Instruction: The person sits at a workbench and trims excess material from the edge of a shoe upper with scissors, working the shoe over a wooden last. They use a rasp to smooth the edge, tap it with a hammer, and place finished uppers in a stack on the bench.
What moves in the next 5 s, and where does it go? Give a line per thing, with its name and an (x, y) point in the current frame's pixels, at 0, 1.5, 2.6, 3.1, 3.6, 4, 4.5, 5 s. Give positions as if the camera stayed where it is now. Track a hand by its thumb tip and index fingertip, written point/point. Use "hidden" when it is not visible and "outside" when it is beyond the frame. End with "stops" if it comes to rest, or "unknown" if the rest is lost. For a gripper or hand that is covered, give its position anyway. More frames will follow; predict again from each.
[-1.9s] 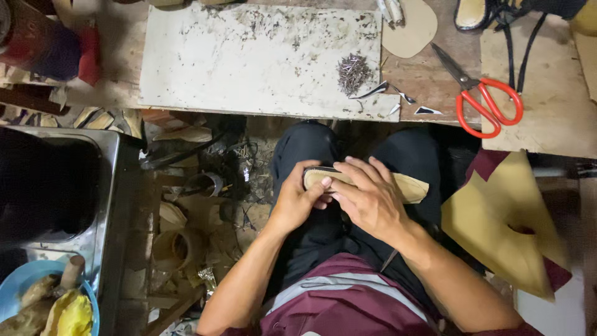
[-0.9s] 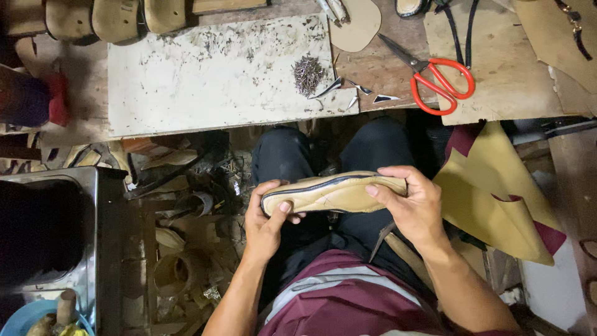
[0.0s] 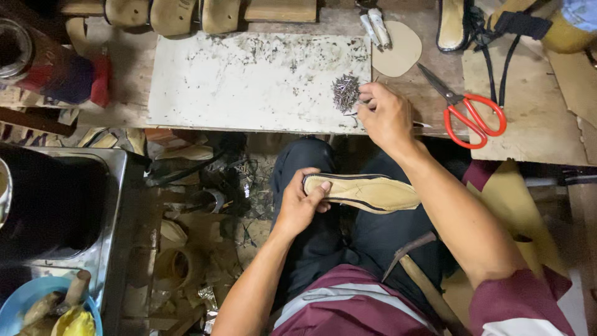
wooden shoe last with tan insole: (362, 191) (363, 190) (384, 187) (382, 186) (346, 190) (360, 193) (360, 193) (365, 187)
wooden-handled cobbler's hammer: (418, 278) (418, 278) (418, 278) (418, 278) (418, 278) (413, 274) (367, 248) (360, 219)
right hand: (355, 101)/(358, 84) (363, 93)/(361, 85) (316, 176)/(316, 172) (308, 178)/(312, 174) (329, 188)/(328, 176) (404, 296)/(400, 254) (368, 278)/(378, 241) (350, 230)/(362, 198)

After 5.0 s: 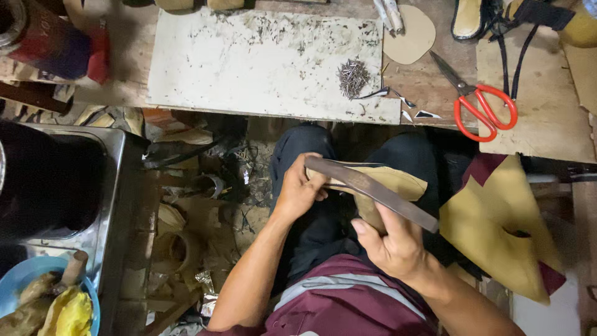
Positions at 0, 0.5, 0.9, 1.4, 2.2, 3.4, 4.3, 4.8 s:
wooden shoe last with tan insole: (371, 177) (374, 178) (367, 180) (390, 199) (377, 234) (359, 233) (352, 228) (359, 238)
wooden-handled cobbler's hammer: (371, 207) (391, 209) (385, 226) (419, 267) (435, 287) stops
left hand: (324, 173)/(321, 161) (328, 171)/(322, 160) (327, 170)/(321, 160) (340, 202)/(332, 186) (383, 229)/(385, 205) (366, 204)/(365, 197) (360, 191)/(362, 186) (365, 217)/(365, 203)
right hand: (357, 218)/(372, 187) (366, 213)/(369, 198) (384, 246)/(390, 215) (423, 261)/(445, 229) (373, 246)/(386, 214) (372, 219)/(373, 204) (365, 201)/(365, 195) (373, 227)/(374, 211)

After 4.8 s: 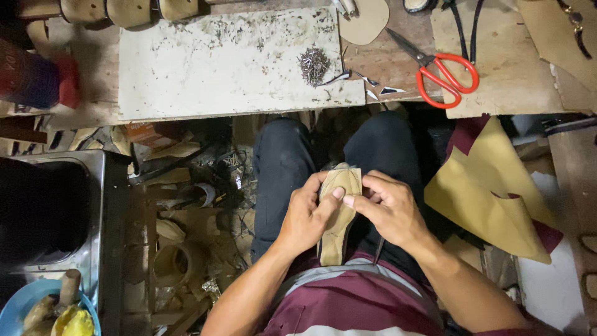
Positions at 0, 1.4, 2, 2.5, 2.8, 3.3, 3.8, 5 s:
wooden shoe last with tan insole: (337, 213) (329, 201) (331, 200) (333, 198) (337, 198) (345, 198) (343, 197) (356, 199)
left hand: (339, 191)/(339, 178) (329, 166)/(331, 161) (332, 163)/(334, 160) (333, 161)/(336, 160) (339, 160)/(341, 160) (354, 162)/(354, 159) (352, 159)/(352, 155) (378, 163)/(370, 159)
right hand: (348, 200)/(349, 185) (311, 46)/(318, 46) (314, 45)/(321, 46) (321, 61)/(326, 64) (332, 50)/(336, 49) (332, 53)/(336, 53) (311, 43)/(302, 43) (306, 64)/(305, 59)

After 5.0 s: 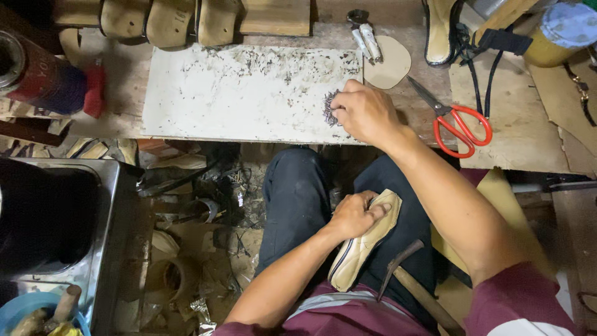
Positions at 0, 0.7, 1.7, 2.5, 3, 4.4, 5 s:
wooden-handled cobbler's hammer: (413, 287) (413, 287) (413, 287) (413, 287) (413, 287) (418, 248) (431, 304)
left hand: (389, 207)/(380, 201) (390, 203)/(381, 197) (382, 210)/(382, 198) (377, 221)/(383, 210) (371, 217)/(378, 215) (370, 219)/(376, 216) (389, 244)/(383, 202)
right hand: (331, 110)/(331, 105) (339, 104)/(342, 101) (388, 150)/(386, 150) (390, 218)/(391, 213) (401, 264)/(403, 247) (411, 269)/(418, 245) (445, 256)/(453, 233)

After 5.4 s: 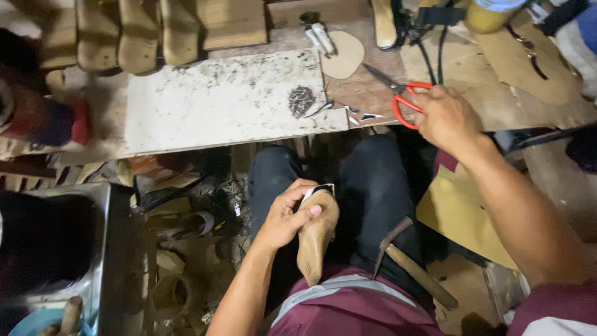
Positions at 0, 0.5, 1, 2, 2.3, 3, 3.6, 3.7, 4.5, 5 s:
wooden shoe last with tan insole: (316, 233) (299, 233) (312, 244) (320, 254) (319, 252) (322, 257) (241, 201) (238, 201) (237, 226) (233, 224)
red-handled scissors: (404, 92) (402, 126) (351, 239) (356, 241) (362, 239) (394, 208) (349, 235) (352, 237) (357, 246) (353, 245)
left hand: (317, 209)/(322, 194) (281, 196)/(290, 188) (292, 207)/(303, 199) (308, 224)/(320, 214) (311, 222)/(321, 214) (321, 207)/(332, 190) (295, 214)/(288, 194) (292, 213)/(286, 194) (306, 245)/(304, 227) (302, 248)/(300, 229)
right hand: (416, 118)/(411, 94) (405, 151)/(405, 131) (346, 254)/(358, 236) (354, 252)/(366, 239) (361, 242)/(378, 243) (370, 219)/(368, 220) (339, 250)/(351, 239) (343, 250)/(356, 240) (356, 259)/(367, 249) (353, 258)/(362, 249)

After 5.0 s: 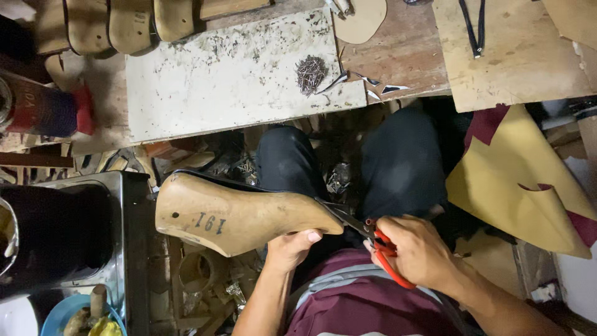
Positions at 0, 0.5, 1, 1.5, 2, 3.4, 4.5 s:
wooden shoe last with tan insole: (244, 213) (224, 208) (238, 218) (237, 216) (242, 206) (291, 243) (339, 228)
red-handled scissors: (373, 237) (368, 244) (358, 240) (361, 243) (363, 234) (442, 64) (442, 57)
left hand: (318, 237)/(315, 216) (299, 230)/(295, 207) (310, 241)/(309, 223) (309, 244)/(309, 225) (309, 232)/(309, 208) (310, 197)/(302, 180) (324, 186)/(330, 173)
right hand: (372, 249)/(383, 240) (365, 260)/(377, 248) (356, 255)/(370, 247) (360, 251)/(377, 246) (357, 242)/(381, 243) (439, 78)/(463, 65) (345, 255)/(338, 195)

